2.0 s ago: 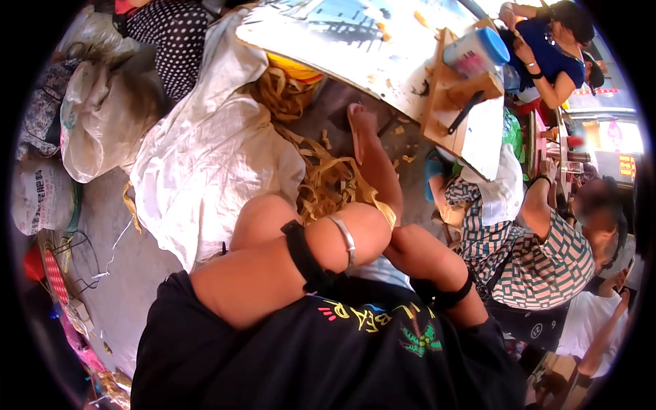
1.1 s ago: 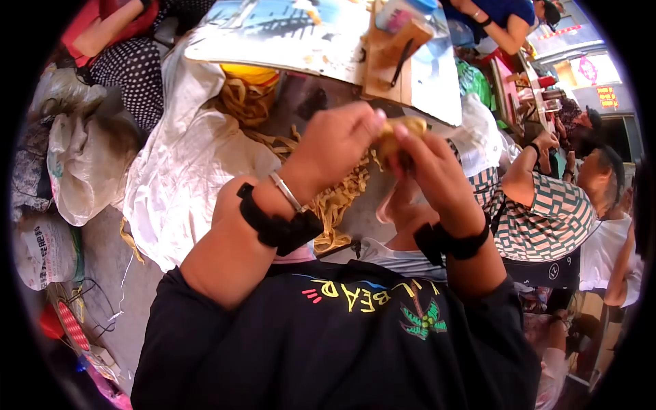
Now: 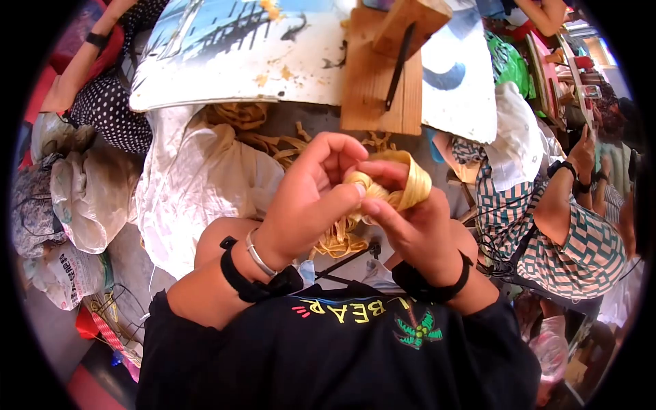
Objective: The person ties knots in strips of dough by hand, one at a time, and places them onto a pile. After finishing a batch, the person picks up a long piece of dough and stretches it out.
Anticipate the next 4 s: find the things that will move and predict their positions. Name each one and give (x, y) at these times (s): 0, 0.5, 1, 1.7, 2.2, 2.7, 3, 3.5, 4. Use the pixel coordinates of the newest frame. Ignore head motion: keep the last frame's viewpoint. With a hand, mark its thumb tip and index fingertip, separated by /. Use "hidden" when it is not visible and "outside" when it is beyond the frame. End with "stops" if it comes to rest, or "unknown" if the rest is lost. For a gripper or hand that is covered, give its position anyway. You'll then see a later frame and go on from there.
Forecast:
long yellow dough strip: (390, 189) (398, 181) (382, 193) (389, 190) (378, 195) (360, 189) (366, 185) (387, 83) (360, 90)
left hand: (361, 185)/(362, 153) (373, 201)/(359, 179) (344, 207)/(333, 208) (352, 213)/(357, 173) (372, 212)/(375, 186) (342, 205)/(338, 180) (370, 222)/(346, 119) (365, 84)/(355, 79) (331, 95)/(341, 82)
right hand: (361, 203)/(362, 168) (387, 181)/(382, 175) (397, 173)/(389, 200) (417, 154)/(406, 199) (394, 165)/(390, 207) (386, 166)/(387, 206) (381, 222)/(388, 207) (412, 88)/(424, 88) (441, 137)/(453, 131)

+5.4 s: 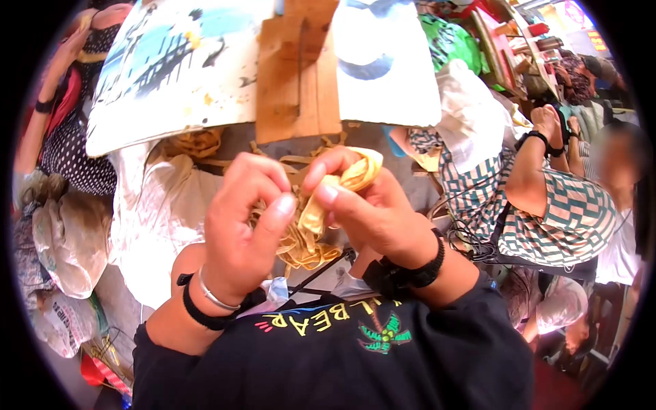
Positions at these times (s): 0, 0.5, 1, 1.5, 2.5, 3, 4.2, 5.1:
long yellow dough strip: (336, 187) (326, 196) (312, 199) (310, 197) (297, 206) (292, 138) (346, 179) (351, 182)
left hand: (289, 201)/(280, 206) (290, 194)/(282, 169) (296, 217)/(295, 220) (293, 221)/(292, 184) (287, 229)/(299, 191) (272, 149)/(261, 137) (285, 166)/(281, 133) (291, 212)/(287, 175)
right hand: (318, 186)/(309, 179) (302, 201)/(302, 178) (318, 178)/(307, 156) (318, 184)/(308, 193) (318, 194)/(330, 226) (334, 121)/(337, 111) (497, 116)/(459, 105) (314, 195)/(301, 182)

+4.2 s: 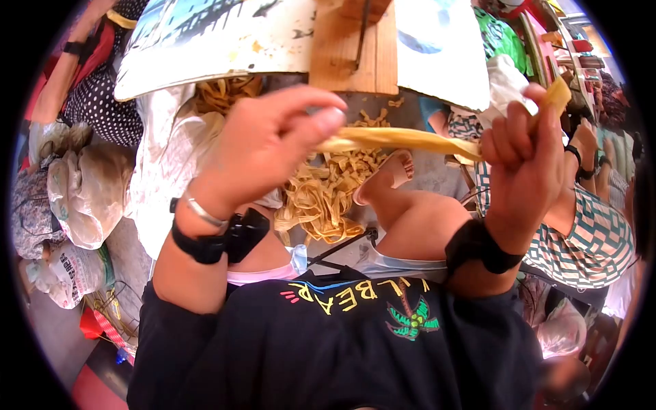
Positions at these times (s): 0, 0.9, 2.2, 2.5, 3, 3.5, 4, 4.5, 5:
long yellow dough strip: (405, 139) (409, 143) (381, 155) (366, 170) (350, 149) (374, 163) (362, 41) (333, 47) (305, 95)
small yellow dough knot: hidden hidden hidden hidden hidden hidden hidden (405, 53) (444, 130)
left hand: (342, 115)/(337, 86) (340, 165)/(342, 124) (350, 178)/(349, 161) (352, 189)/(357, 160) (319, 155)/(306, 149) (363, 204)/(365, 89) (338, 43)/(322, 34) (334, 43)/(321, 38) (295, 108)/(300, 94)
right hand: (553, 108)/(521, 89) (370, 149)/(357, 134) (420, 124)/(392, 137) (396, 135)/(373, 153) (430, 102)/(423, 139) (365, 207)/(372, 144) (399, 34)/(402, 33) (388, 57)/(409, 65) (476, 131)/(498, 121)

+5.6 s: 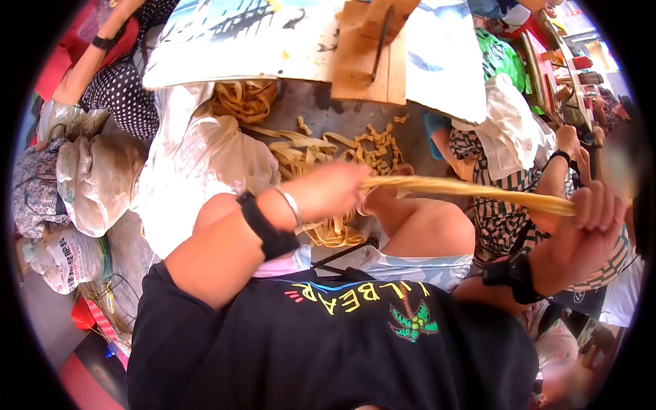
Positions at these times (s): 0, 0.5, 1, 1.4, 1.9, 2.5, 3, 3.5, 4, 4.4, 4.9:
long yellow dough strip: (451, 188) hidden (441, 284) (351, 266) (404, 133) (381, 158) (392, 140) (385, 147) (380, 143) (381, 139) (325, 136)

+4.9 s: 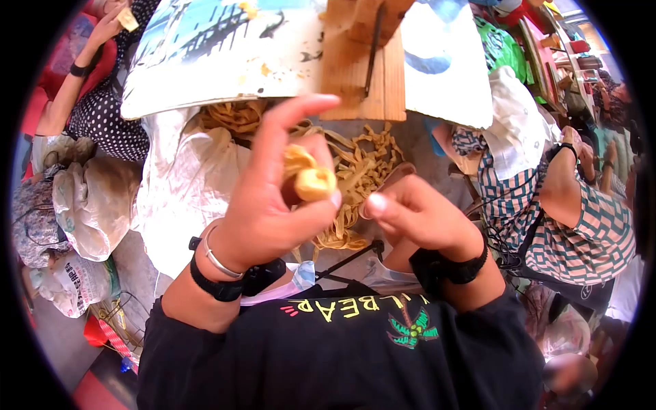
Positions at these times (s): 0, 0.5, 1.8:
long yellow dough strip: (312, 179) (363, 205) (385, 121)
left hand: (341, 197)/(328, 99) (336, 213)/(332, 116) (361, 124)/(367, 92)
right hand: (363, 199)/(401, 235) (391, 175)/(395, 213) (399, 160)/(408, 120)

